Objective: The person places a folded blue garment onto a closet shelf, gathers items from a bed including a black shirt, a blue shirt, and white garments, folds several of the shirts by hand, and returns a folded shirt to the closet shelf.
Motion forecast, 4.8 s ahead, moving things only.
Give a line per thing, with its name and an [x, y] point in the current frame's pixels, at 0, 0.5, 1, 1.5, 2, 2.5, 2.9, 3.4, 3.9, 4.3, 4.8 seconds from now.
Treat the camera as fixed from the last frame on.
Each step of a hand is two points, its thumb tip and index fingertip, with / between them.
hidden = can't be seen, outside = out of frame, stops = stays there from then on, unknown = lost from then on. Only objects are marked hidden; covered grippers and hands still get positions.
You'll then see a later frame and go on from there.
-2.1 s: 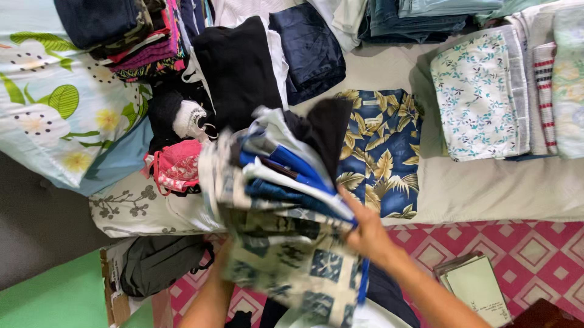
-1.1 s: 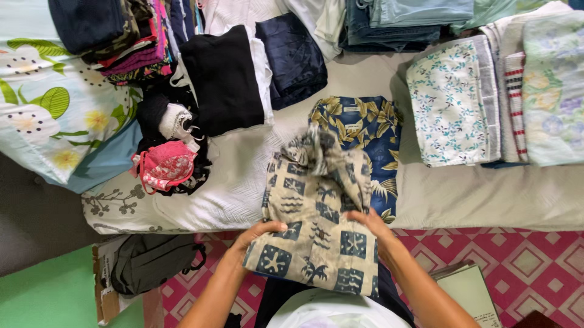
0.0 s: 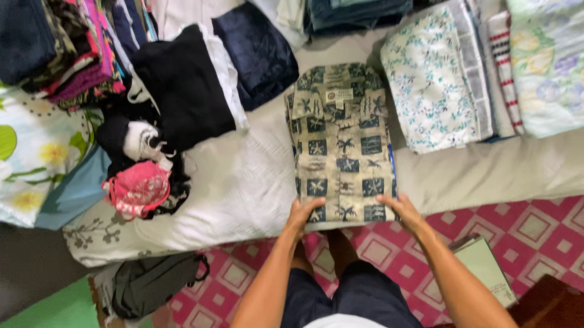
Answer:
stack of folded shirts with beige patterned top: [341, 146] [339, 136] [339, 133] [348, 191] outside outside hidden outside hidden hidden hidden
left hand: [322, 201]/[319, 193] [309, 180]/[289, 179] [308, 110]/[298, 117] [324, 181]/[305, 177] outside outside unknown
right hand: [378, 198]/[374, 189] [388, 169]/[398, 161] [359, 107]/[371, 110] [368, 196]/[382, 189] outside outside unknown

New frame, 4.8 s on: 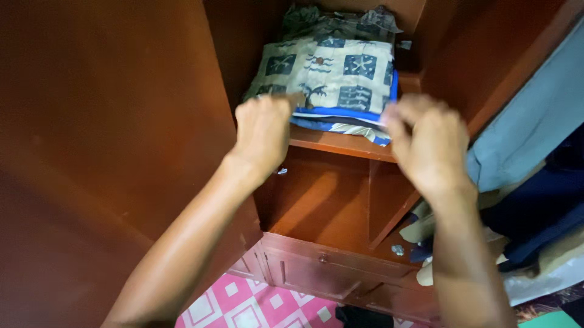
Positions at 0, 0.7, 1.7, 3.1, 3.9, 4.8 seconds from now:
stack of folded shirts with beige patterned top: [327, 73] [327, 84] [174, 177] hidden hidden hidden
blue leaf-print shirt: [347, 130] [346, 145] [237, 199] hidden hidden hidden
left hand: [270, 129]/[282, 115] [284, 120]/[301, 85] [200, 279]/[177, 239] outside outside outside
right hand: [379, 130]/[387, 112] [347, 86]/[362, 68] [203, 273]/[194, 240] outside outside outside

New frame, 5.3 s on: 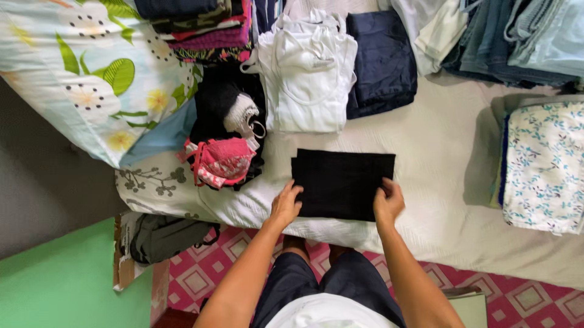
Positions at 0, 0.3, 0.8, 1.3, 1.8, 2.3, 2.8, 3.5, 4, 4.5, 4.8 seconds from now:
off-white tank top: [308, 80] [308, 80] [301, 85] [304, 109] [338, 188] [394, 272] [400, 258] [417, 234] [407, 193] [389, 188] [408, 216]
left hand: [298, 204]/[300, 189] [282, 138]/[278, 126] [292, 126]/[283, 126] [286, 116]/[287, 126] [350, 166]/[362, 144] [278, 262]/[284, 238] [315, 239]/[316, 222] [350, 184]/[360, 160] [280, 150]/[283, 114] [276, 177]/[281, 147] [256, 128]/[261, 123]
right hand: [382, 189]/[385, 179] [335, 125]/[343, 118] [321, 125]/[328, 127] [319, 132]/[313, 123] [401, 195]/[418, 163] [545, 225]/[544, 226] [491, 290]/[490, 272] [486, 251]/[441, 210] [582, 194]/[555, 193] [502, 196]/[491, 185] outside/[578, 211]

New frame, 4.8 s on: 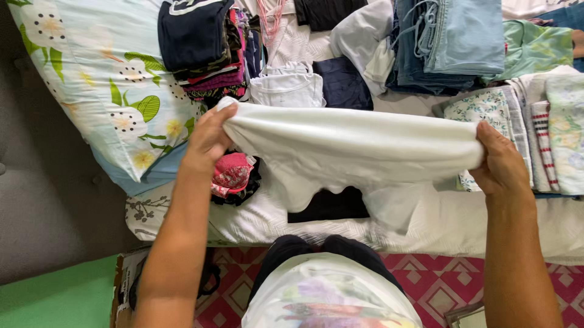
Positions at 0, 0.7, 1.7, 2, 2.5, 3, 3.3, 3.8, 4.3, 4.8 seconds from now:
off-white tank top: [351, 150] [367, 166] [379, 141] [345, 189] [328, 167] [328, 157] [327, 157] [322, 152] [322, 167] [355, 159]
left hand: [233, 107]/[237, 107] [268, 188]/[260, 187] [275, 157]/[279, 143] [266, 243]/[276, 230] [266, 173]/[264, 174] [282, 190]/[271, 196] [282, 186]/[278, 189] [270, 190]/[262, 175] [287, 197]/[278, 197] [307, 157]/[308, 148]
right hand: [485, 126]/[471, 127] [492, 199]/[485, 206] [496, 179]/[499, 168] [440, 247]/[436, 238] [395, 160]/[396, 163] [375, 169]/[391, 174] [369, 176]/[376, 176] [377, 175]/[379, 168] [365, 184]/[375, 181] [391, 209]/[395, 201]

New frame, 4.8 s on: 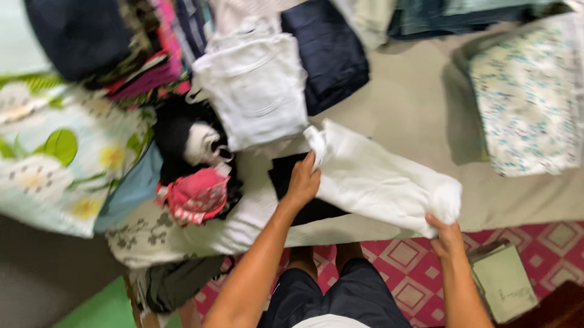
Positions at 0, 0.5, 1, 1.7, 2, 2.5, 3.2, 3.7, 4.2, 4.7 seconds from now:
off-white tank top: [383, 180] [412, 161] [414, 170] stops
white camisole: [253, 91] [253, 91] [253, 91] [273, 111] [307, 142] [306, 204] [346, 202] [338, 182] [336, 180] [363, 179]
left hand: [316, 168]/[316, 155] [348, 144]/[346, 120] [272, 164]/[261, 156] [284, 169]/[285, 163] [255, 179]/[256, 177] [307, 198]/[315, 193] [285, 218]/[289, 204] [289, 211]/[284, 198] [290, 214]/[285, 201] [307, 204]/[311, 186]
right hand: [424, 216]/[428, 201] [403, 238]/[420, 232] [309, 134]/[313, 128] [290, 126]/[291, 125] [312, 160]/[315, 148] [329, 192]/[341, 166] [408, 200]/[400, 190] [354, 187]/[354, 174] [321, 196]/[324, 186] [408, 180]/[418, 163]

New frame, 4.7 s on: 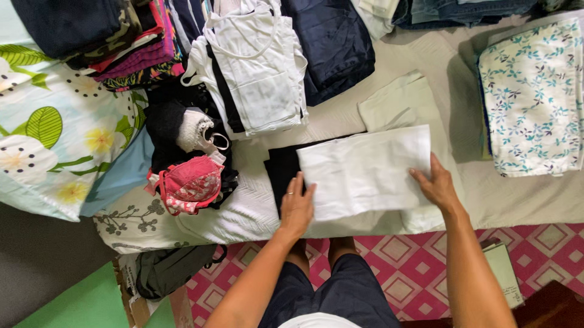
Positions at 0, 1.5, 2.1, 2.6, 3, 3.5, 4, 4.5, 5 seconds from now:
black tank top: [285, 169] [285, 169] [285, 169] [285, 169] [285, 169] [328, 164] [314, 154] [319, 172] [321, 180]
off-white tank top: [403, 108] [403, 108] [393, 158] [388, 165] [393, 99] stops
white camisole: [365, 171] [355, 190] [325, 204] [340, 176] [397, 275] [426, 115] [388, 104] stops
left hand: [307, 198]/[311, 179] [295, 211]/[299, 208] [307, 220]/[305, 196] [317, 177]/[316, 154] [387, 196]/[367, 182] [290, 162]/[290, 150] [291, 163]/[294, 162] [290, 228]/[290, 230] [281, 240]/[289, 237]
right hand: [412, 172]/[422, 154] [385, 227]/[378, 217] [425, 190]/[436, 179] [405, 197]/[409, 174] [406, 287]/[404, 251] [429, 194]/[431, 157] [332, 143]/[315, 126] [363, 209]/[354, 204] [376, 231]/[368, 225]

